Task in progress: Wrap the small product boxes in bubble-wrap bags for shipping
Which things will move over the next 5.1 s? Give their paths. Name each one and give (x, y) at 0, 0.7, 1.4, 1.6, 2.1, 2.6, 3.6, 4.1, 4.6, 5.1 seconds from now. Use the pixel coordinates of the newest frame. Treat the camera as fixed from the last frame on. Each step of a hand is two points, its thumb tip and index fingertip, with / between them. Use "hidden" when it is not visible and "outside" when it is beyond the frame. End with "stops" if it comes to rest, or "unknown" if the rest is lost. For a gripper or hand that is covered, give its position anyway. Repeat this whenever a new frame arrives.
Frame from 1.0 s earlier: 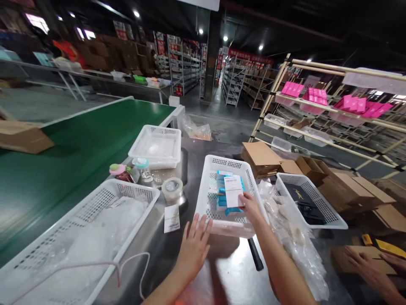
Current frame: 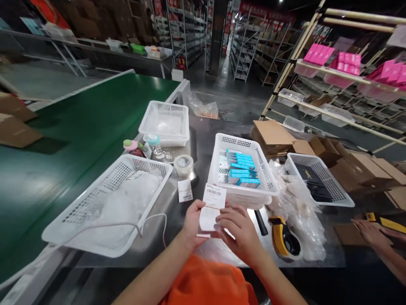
white barcode shipping label: (211, 209) (222, 245) (240, 244) (239, 242) (235, 231) (233, 227) (230, 232) (229, 229) (231, 232) (227, 231)
left hand: (208, 203)/(227, 196) (220, 224)/(240, 223) (240, 232)/(250, 234) (240, 230)/(249, 231) (229, 208)/(246, 216) (231, 205)/(246, 211) (227, 207)/(243, 215) (232, 211)/(237, 213) unknown
right hand: (217, 229)/(216, 228) (237, 222)/(233, 227) (251, 220)/(246, 225) (250, 218)/(246, 224) (244, 211)/(241, 214) (244, 209)/(241, 212) (242, 211)/(238, 214) (238, 211)/(233, 215) (237, 216)/(235, 220) (237, 208)/(235, 214)

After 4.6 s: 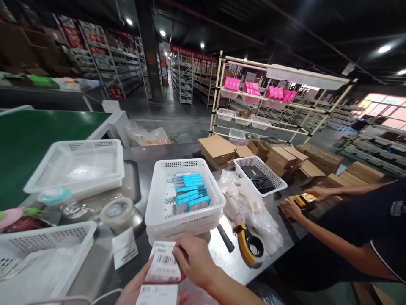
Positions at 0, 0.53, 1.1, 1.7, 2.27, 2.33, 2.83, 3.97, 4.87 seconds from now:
white barcode shipping label: (161, 278) (156, 279) (154, 282) (157, 279) (154, 278) (154, 277) (154, 279) (118, 282) (112, 284)
small blue product box: (199, 203) (199, 203) (199, 203) (199, 203) (199, 203) (199, 203) (199, 203) (195, 197) (145, 258)
right hand: (173, 249)/(173, 255) (168, 241)/(168, 250) (165, 244)/(165, 253) (166, 242)/(167, 252) (164, 241)/(165, 251) (164, 241)/(165, 251) (162, 248)/(165, 259) (202, 197)/(199, 194) (154, 251)/(162, 227)

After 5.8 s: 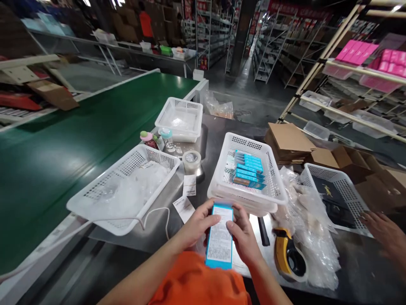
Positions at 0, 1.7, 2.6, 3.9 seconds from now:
small blue product box: (221, 236) (193, 232) hidden (228, 245)
left hand: (223, 216)/(226, 206) (117, 186)/(118, 192) (211, 213)/(208, 218) (213, 235)/(216, 236)
right hand: (228, 220)/(229, 204) (194, 230)/(211, 215) unknown

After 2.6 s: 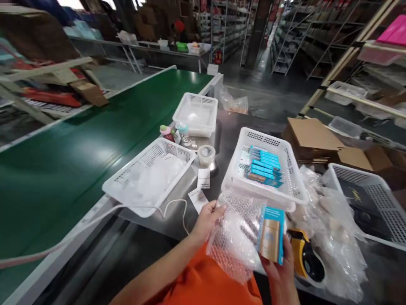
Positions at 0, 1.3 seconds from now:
left hand: (227, 205)/(223, 211) (228, 227)/(230, 229)

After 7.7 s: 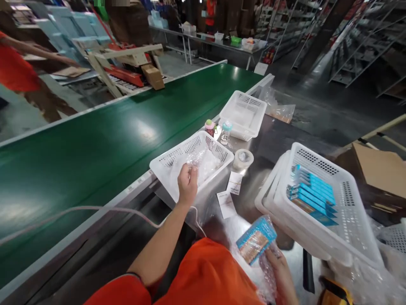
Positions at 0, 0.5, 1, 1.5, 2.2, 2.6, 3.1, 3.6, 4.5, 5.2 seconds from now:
small blue product box: (256, 240) outside (311, 281) (305, 286) (283, 266) (269, 267) (287, 253) (271, 254) (262, 232) (262, 225)
clear bubble-wrap bag: (259, 252) outside (308, 287) (303, 290) (283, 279) (272, 278) (287, 259) (274, 265) (263, 243) (262, 233)
clear bubble-wrap bag: (198, 165) (266, 240) (275, 283) (248, 250) (249, 234) (277, 241) (263, 233) (253, 222) (261, 222) (257, 227)
left hand: (196, 167)/(199, 168) (255, 197)/(268, 212) (275, 262)/(264, 263) (262, 232)/(259, 244) (241, 198)/(251, 194) (273, 248)/(264, 249) (255, 223)/(251, 227) (257, 240)/(256, 242) (243, 231)/(247, 231) (261, 250)/(263, 249)
right hand: (261, 244)/(261, 241) (337, 276)/(321, 283) (304, 262)/(295, 263) (295, 250)/(281, 228) (284, 258)/(280, 253) (278, 263)/(277, 261) (295, 268)/(286, 254) (282, 251)/(275, 246) (269, 239)/(266, 238) (266, 243)/(263, 240)

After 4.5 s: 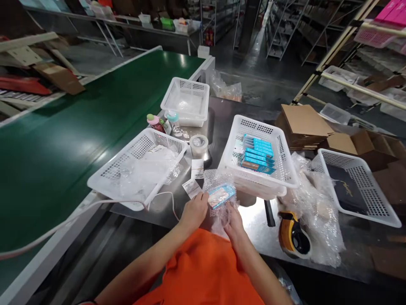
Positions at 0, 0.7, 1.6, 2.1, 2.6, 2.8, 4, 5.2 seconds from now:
small blue product box: (219, 196) (217, 191) (219, 190) (212, 190) (204, 190) (207, 193) hidden hidden
small blue product box: (254, 165) (254, 165) (254, 165) (254, 165) (254, 165) (254, 165) (252, 163) (211, 215)
clear bubble-wrap bag: (221, 204) (218, 197) (221, 197) (216, 196) (209, 195) (213, 194) hidden hidden
clear bubble-wrap bag: (217, 188) (213, 194) (222, 202) (203, 234) (214, 198) (218, 195) hidden hidden
left hand: (202, 202)/(207, 201) (219, 210)/(222, 209) (215, 221)/(220, 218) (199, 206)/(199, 204) (209, 207)/(215, 201) (223, 224)/(230, 215) (200, 198)/(201, 200) (216, 206)/(215, 201)

